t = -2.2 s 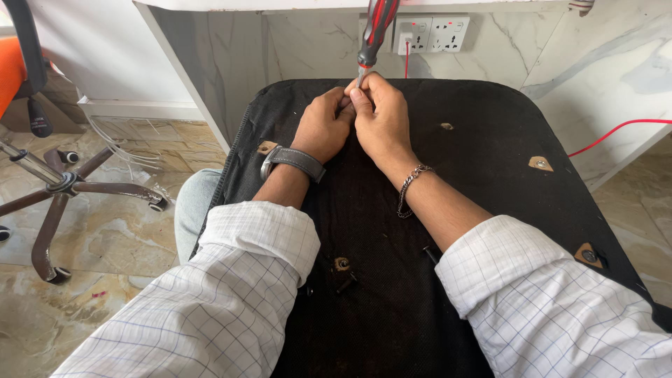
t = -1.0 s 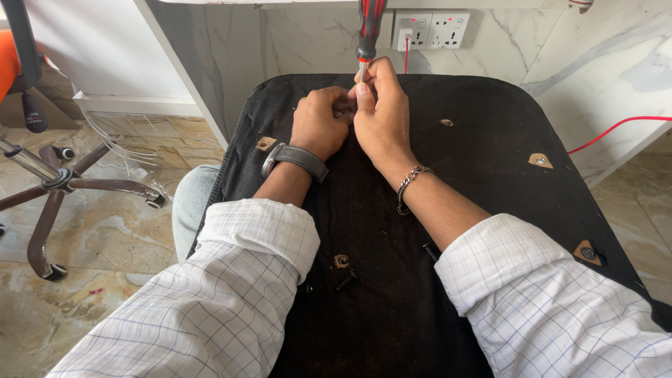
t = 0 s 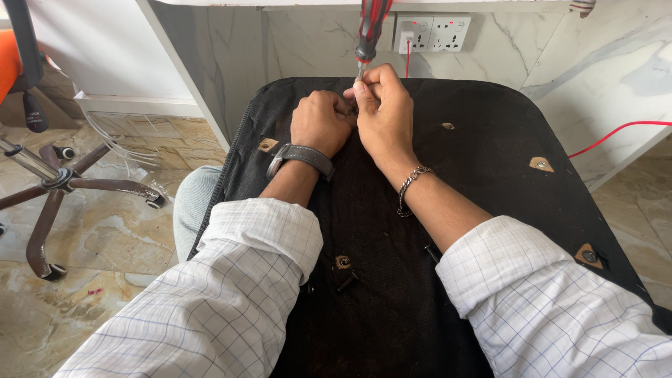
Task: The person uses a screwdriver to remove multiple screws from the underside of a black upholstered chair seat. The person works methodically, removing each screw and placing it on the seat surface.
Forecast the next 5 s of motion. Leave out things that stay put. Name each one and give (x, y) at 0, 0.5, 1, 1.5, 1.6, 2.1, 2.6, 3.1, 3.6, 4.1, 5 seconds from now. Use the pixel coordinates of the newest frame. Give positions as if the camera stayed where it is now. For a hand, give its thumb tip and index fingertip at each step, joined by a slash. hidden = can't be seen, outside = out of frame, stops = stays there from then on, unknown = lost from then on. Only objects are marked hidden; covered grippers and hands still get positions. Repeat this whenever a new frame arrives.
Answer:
red and gray screwdriver: (369, 31) (358, 35) (380, 39) (371, 36) (374, 34) (379, 35) (340, 48) (365, 35) (356, 42) (334, 44) (388, 60)
left hand: (344, 115)/(345, 119) (349, 112)/(344, 119) (355, 118)/(347, 115) (353, 116)/(347, 118) (355, 118)/(348, 117) (356, 120)/(348, 119) (351, 109)/(345, 114) (347, 114)/(348, 113) (346, 111)/(346, 109) (347, 110)/(341, 117) (345, 99)/(339, 99)
right hand: (357, 83)/(360, 84) (348, 88)/(349, 89) (353, 89)/(352, 96) (351, 85)/(358, 94) (354, 88)/(351, 93) (354, 85)/(359, 95) (344, 90)/(355, 96) (349, 86)/(349, 94) (345, 86)/(355, 93) (341, 92)/(345, 96) (346, 83)/(347, 88)

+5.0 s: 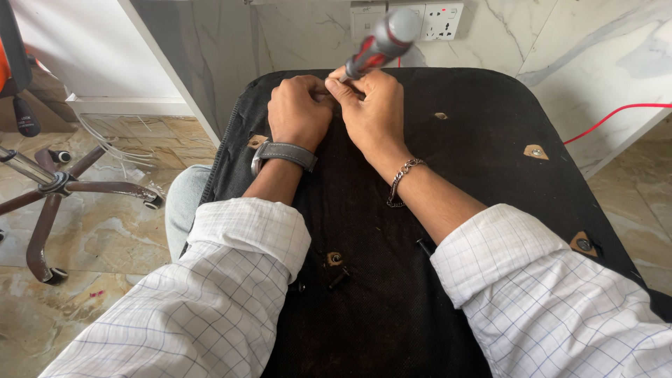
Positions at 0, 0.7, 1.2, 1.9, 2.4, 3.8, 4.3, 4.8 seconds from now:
red and gray screwdriver: (370, 55) (450, 29) (528, 72) outside (656, 60) (616, 76) (595, 67) (565, 72)
left hand: (330, 95)/(324, 95) (325, 125)/(331, 120) (440, 187)/(452, 178) (551, 170)/(548, 149) (575, 159)/(555, 152) (556, 153)/(536, 147) (547, 145)/(528, 142) (538, 143)/(523, 138)
right hand: (329, 79)/(330, 84) (408, 69)/(405, 74) (464, 127)/(460, 128) (604, 114)/(601, 120) (589, 111)/(592, 116) (562, 116)/(576, 127) (552, 114)/(564, 116) (536, 117)/(555, 131)

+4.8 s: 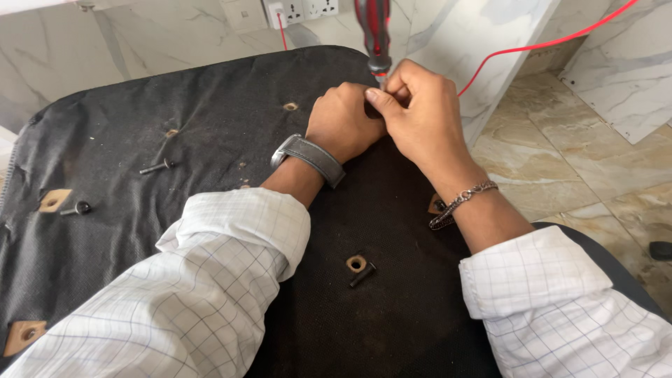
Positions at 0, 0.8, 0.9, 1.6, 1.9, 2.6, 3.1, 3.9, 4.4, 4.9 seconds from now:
red and gray screwdriver: (377, 42) (337, 38) (333, 39) (372, 23) (384, 27) (388, 28) (373, 24) (371, 25) (361, 25) (359, 26)
left hand: (385, 114)/(375, 112) (368, 96)/(375, 70) (368, 78)/(375, 66) (382, 79)/(380, 77) (385, 80)/(381, 65) (383, 77)/(376, 46) (382, 35)/(378, 8) (383, 51)/(364, 28) (384, 42)/(362, 22) (388, 39)/(374, 36)
right hand: (369, 90)/(387, 100) (368, 100)/(371, 101) (368, 99)/(369, 95) (375, 92)/(379, 90) (376, 91)/(378, 87) (377, 94)/(384, 94) (379, 102)/(378, 101) (373, 102)/(381, 100) (370, 104)/(379, 100) (371, 103)/(370, 100)

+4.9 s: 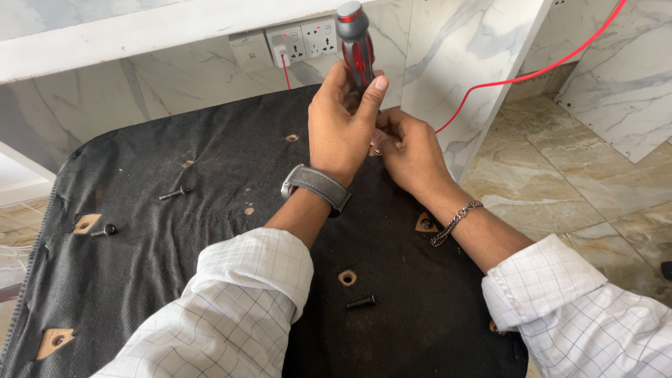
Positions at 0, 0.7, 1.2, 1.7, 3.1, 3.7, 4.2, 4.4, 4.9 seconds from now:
red and gray screwdriver: (360, 65) (356, 69) (348, 71) (378, 63) (366, 67) (356, 65) (371, 64) stops
left hand: (388, 79)/(374, 74) (386, 90)/(355, 87) (367, 85)/(363, 72) (379, 94)/(366, 74) (382, 111)/(375, 112) (376, 115)/(380, 114) (382, 117)/(383, 110) (380, 114)/(381, 113) (387, 111)/(384, 106)

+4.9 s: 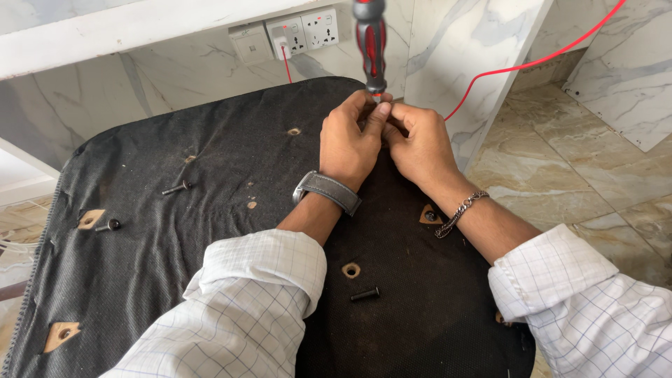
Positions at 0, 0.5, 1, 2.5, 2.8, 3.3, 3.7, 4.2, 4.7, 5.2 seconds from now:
red and gray screwdriver: (373, 57) (351, 59) (378, 52) (368, 61) (376, 56) (373, 58) (370, 52) (367, 61) (369, 54) (373, 57)
left hand: (390, 101)/(387, 97) (385, 100)/(374, 110) (379, 104)/(385, 101) (391, 105)/(374, 115) (386, 106)/(386, 98) (390, 103)/(378, 108) (379, 105)/(383, 102) (391, 102)/(374, 114) (383, 99)/(382, 98) (389, 103)/(385, 102)

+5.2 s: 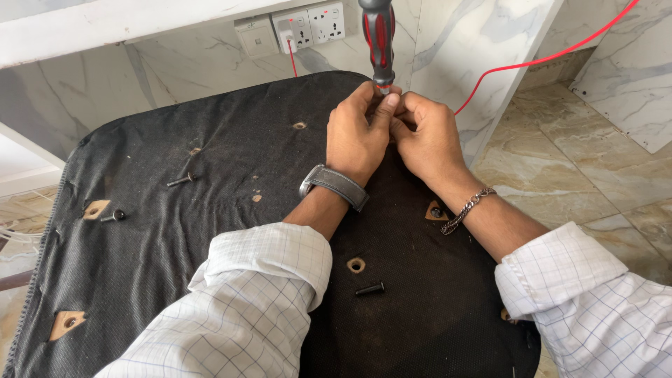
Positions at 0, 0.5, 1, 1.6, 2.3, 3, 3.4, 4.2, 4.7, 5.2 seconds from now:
red and gray screwdriver: (381, 50) (367, 54) (371, 50) (377, 48) (370, 46) (360, 52) (385, 45) (374, 48) (380, 45) (357, 51)
left hand: (397, 97)/(393, 97) (395, 98)/(377, 110) (391, 96)/(383, 104) (388, 94)/(394, 95) (389, 90)/(389, 96) (387, 96)/(385, 98) (390, 95)/(394, 85) (395, 96)/(381, 104) (390, 97)/(393, 94) (392, 94)/(386, 97)

